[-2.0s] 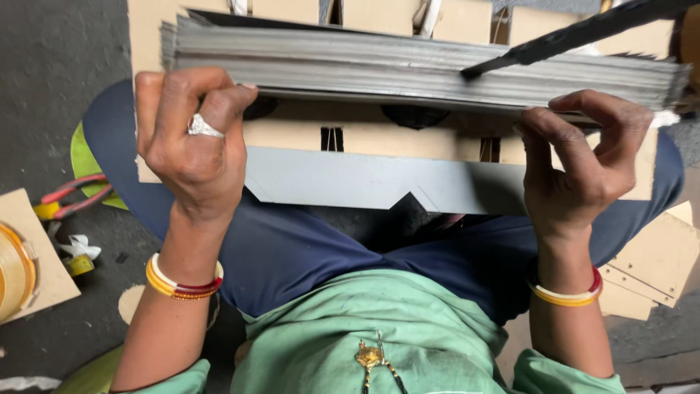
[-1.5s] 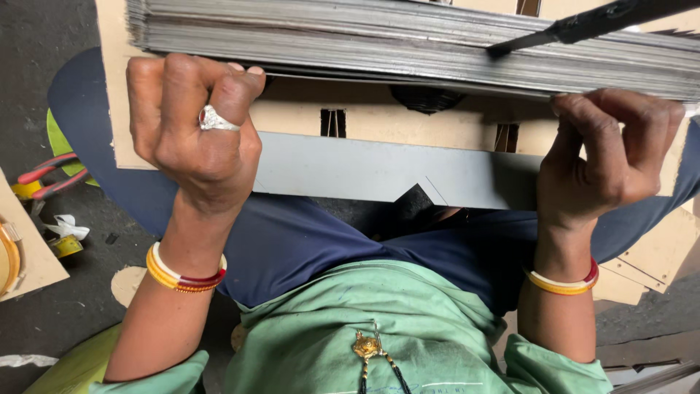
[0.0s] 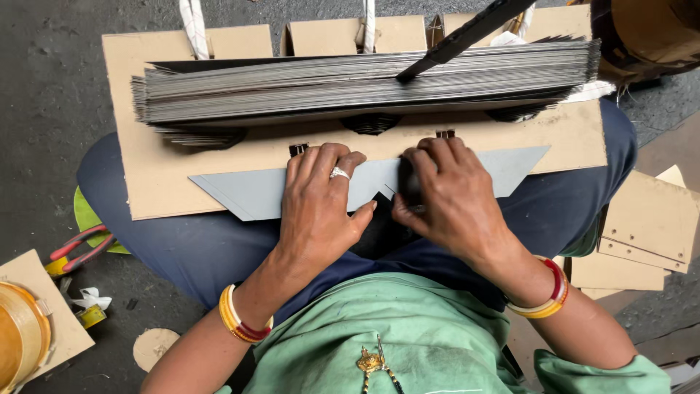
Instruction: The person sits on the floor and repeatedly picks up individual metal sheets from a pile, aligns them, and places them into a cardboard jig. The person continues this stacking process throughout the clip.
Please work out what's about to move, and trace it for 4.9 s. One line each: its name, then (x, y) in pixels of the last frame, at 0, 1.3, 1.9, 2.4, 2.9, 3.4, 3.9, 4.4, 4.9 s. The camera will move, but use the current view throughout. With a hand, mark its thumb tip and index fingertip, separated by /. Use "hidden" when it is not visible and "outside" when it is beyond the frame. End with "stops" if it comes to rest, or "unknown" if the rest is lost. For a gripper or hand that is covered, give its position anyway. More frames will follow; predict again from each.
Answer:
notched grey metal sheet: (378, 173) (444, 101) (440, 103) (395, 102) (390, 110) (381, 102) (377, 105) (377, 104) (389, 104)
left hand: (371, 205)/(360, 161) (398, 126)/(404, 108) (399, 105)/(417, 94) (380, 100)/(382, 83) (380, 100)/(376, 118) (349, 106)/(349, 97) (271, 112)/(280, 111) (261, 108)/(267, 111) (254, 123)/(261, 123)
right hand: (400, 204)/(415, 157) (620, 73)/(622, 71) (629, 74)/(626, 72) (606, 101)/(602, 80) (605, 97)/(595, 77) (598, 98)/(592, 79) (570, 105)/(559, 90) (550, 113)/(542, 102) (538, 98)/(532, 94)

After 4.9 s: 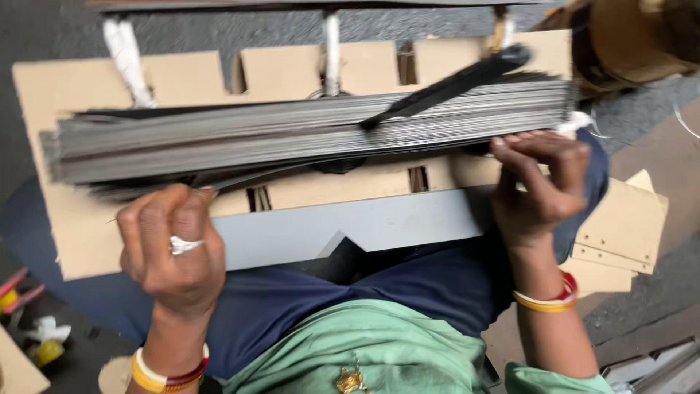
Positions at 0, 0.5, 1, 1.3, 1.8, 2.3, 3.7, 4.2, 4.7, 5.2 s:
notched grey metal sheet: (345, 160) (309, 156) (350, 158) hidden hidden hidden hidden hidden hidden hidden
notched grey metal sheet: (342, 221) (342, 221) (342, 221) (342, 221) (337, 223) (338, 223) (333, 226) (352, 218) (315, 202) (300, 165)
left hand: (195, 184)/(201, 188) (153, 161)/(157, 162) (199, 184)/(196, 173) (326, 262)/(302, 208) (327, 263)/(303, 210) (318, 242)/(303, 207) (329, 259)/(312, 207) (319, 244)/(318, 234) (37, 194)/(32, 199) outside/(8, 171)
right hand: (503, 145)/(496, 143) (488, 156)/(495, 130) (497, 162)/(487, 141) (355, 262)/(367, 199) (357, 243)/(362, 200) (354, 257)/(359, 205) (350, 259)/(354, 210) (387, 241)/(390, 210) (395, 203)/(382, 184) (373, 170)/(365, 158)

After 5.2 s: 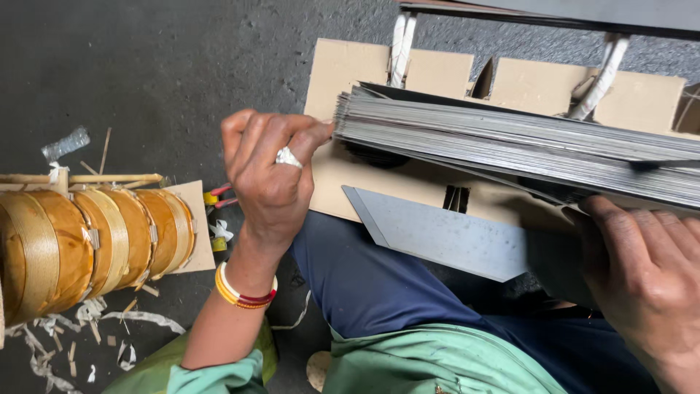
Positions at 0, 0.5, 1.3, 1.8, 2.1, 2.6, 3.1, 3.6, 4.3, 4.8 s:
notched grey metal sheet: (536, 192) (579, 198) (588, 196) (575, 201) (576, 198) (568, 195) (576, 202) hidden hidden hidden
notched grey metal sheet: (529, 252) (529, 252) (529, 252) (529, 252) (529, 252) (529, 252) (529, 252) (536, 241) (542, 255) (587, 258)
left hand: (313, 127)/(326, 127) (331, 150)/(328, 155) (543, 183)/(547, 182) (393, 158)/(393, 175) (411, 159)/(411, 176) (420, 162)/(418, 177) (421, 168)/(428, 171) (514, 288)/(520, 225) (491, 269)/(513, 252) (561, 253)/(583, 239)
right hand: (602, 222)/(600, 206) (669, 217)/(685, 219) (663, 207)/(675, 213) outside outside outside outside (542, 263)/(581, 219) (598, 302)/(618, 279) outside

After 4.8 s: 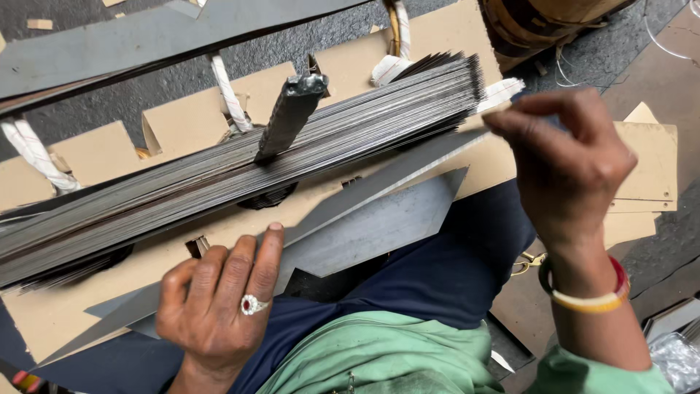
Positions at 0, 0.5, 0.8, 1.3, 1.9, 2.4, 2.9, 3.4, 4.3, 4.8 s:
notched grey metal sheet: (301, 232) (294, 205) (289, 195) (304, 197) (302, 212) (309, 200) (314, 197) (319, 195) (276, 190) (281, 192)
left hand: (269, 246)/(273, 226) (249, 212)/(272, 194) (242, 219)/(262, 193) (257, 211)/(279, 201) (253, 244)/(246, 245) (272, 226)/(263, 220) (274, 214)/(271, 210) (273, 215)/(281, 211) (229, 208)/(227, 205) (231, 193)/(226, 211)
right hand: (505, 130)/(496, 120) (515, 107)/(501, 110) (516, 103)/(511, 98) (515, 97)/(529, 90) (461, 144)/(486, 110) (465, 141)/(488, 110) (469, 139)/(489, 110) (468, 136)/(489, 107) (527, 97)/(529, 91) (515, 106)/(511, 96)

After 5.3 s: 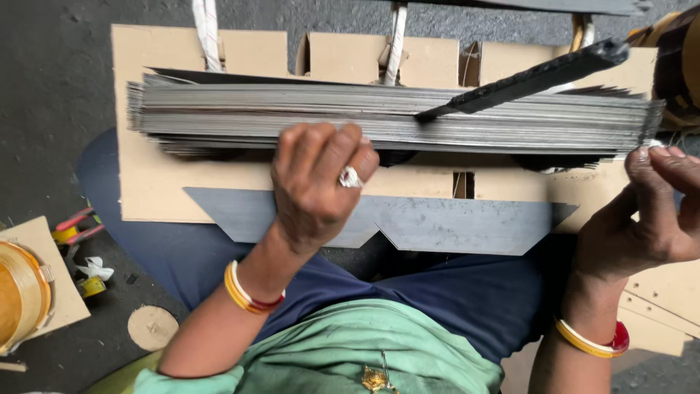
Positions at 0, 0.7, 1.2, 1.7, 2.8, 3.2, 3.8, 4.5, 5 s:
notched grey metal sheet: (380, 214) (380, 214) (380, 214) (380, 214) (380, 214) (377, 213) (357, 201) (345, 169) (340, 156)
left hand: (368, 140)/(365, 151) (258, 134)/(258, 147) (244, 134)/(245, 152) (238, 135)/(240, 149) (359, 259)/(350, 196) (361, 255)/(349, 199) (136, 171)/(122, 170) (101, 131)/(88, 139) (91, 133)/(86, 139)
right hand: (637, 170)/(630, 156) (599, 167)/(591, 162) (581, 172)/(567, 164) (567, 166)/(560, 163) (386, 250)/(405, 201) (390, 246)/(414, 197) (433, 218)/(429, 205) (409, 174)/(405, 162) (401, 162)/(398, 152)

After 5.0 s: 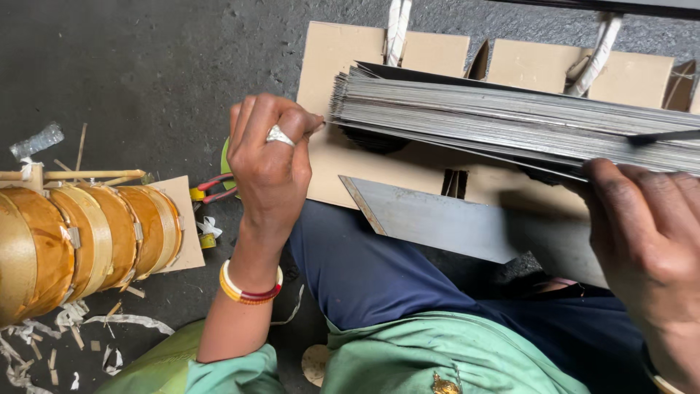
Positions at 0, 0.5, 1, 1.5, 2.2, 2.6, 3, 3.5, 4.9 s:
notched grey metal sheet: (530, 167) (569, 169) (563, 169) (560, 169) (554, 167) (559, 172) hidden hidden hidden
notched grey metal sheet: (528, 235) (528, 235) (528, 235) (528, 235) (528, 235) (528, 235) (528, 235) (524, 235) (565, 198)
left hand: (309, 117)/(312, 122) (349, 134)/(343, 129) (502, 147)/(497, 154) (378, 134)/(379, 145) (400, 132)/(402, 149) (395, 140)/(400, 147) (506, 275)/(513, 217) (510, 273)/(518, 221) (559, 194)/(610, 186)
right hand: (597, 184)/(602, 173) (645, 178)/(660, 179) (648, 167)/(658, 185) outside outside outside (569, 284)/(619, 229) (545, 281)/(594, 241) outside

